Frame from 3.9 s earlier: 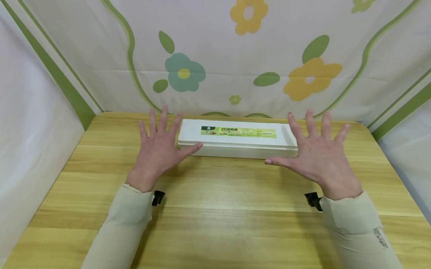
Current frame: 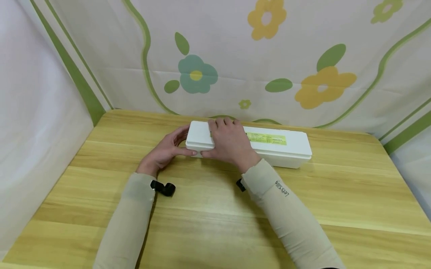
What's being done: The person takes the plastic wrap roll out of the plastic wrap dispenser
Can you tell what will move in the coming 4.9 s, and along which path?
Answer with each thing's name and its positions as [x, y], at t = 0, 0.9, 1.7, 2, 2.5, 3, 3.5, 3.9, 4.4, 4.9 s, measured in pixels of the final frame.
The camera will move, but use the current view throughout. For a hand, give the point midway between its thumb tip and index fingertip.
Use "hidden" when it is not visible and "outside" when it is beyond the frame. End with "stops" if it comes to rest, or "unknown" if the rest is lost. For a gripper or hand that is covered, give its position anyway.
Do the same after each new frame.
right hand: [207, 138] [207, 138] [206, 137] [206, 138] [205, 139] [204, 138] [205, 136] [205, 137] [233, 141] [259, 145]

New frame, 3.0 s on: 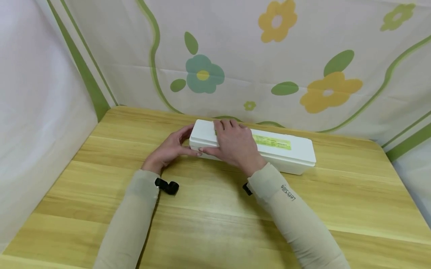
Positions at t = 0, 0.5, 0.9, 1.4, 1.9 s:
right hand: [209, 138] [210, 135] [211, 137] [238, 142] [264, 146]

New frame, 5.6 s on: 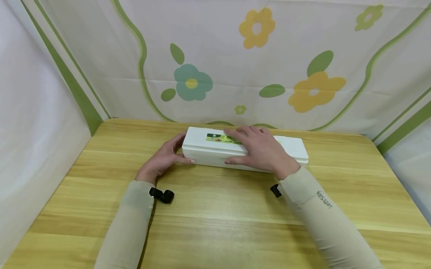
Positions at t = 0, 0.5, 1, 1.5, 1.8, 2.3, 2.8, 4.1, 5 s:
white dispenser lid with green label: [245, 142] [245, 140] [253, 129] [301, 135] [315, 139] [319, 144] [322, 152] stops
right hand: [225, 148] [226, 146] [237, 131] [283, 130] [297, 134] [304, 135] [305, 144] [300, 152] [306, 143]

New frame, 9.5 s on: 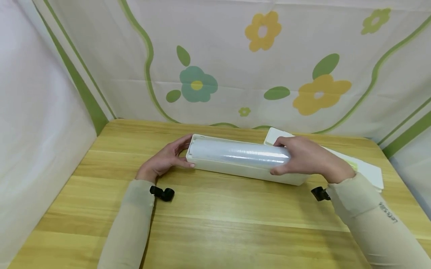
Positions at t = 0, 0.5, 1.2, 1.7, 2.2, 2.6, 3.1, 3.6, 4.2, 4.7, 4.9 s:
plastic wrap roll: [251, 154] [251, 154] [251, 153] [256, 152] [259, 148] [266, 161] [277, 175] [287, 187] [294, 193] [302, 195] [305, 195]
right hand: [274, 163] [267, 163] [264, 159] [273, 158] [282, 156] [289, 169] [304, 183] [314, 195] [319, 203] [326, 205] [330, 204]

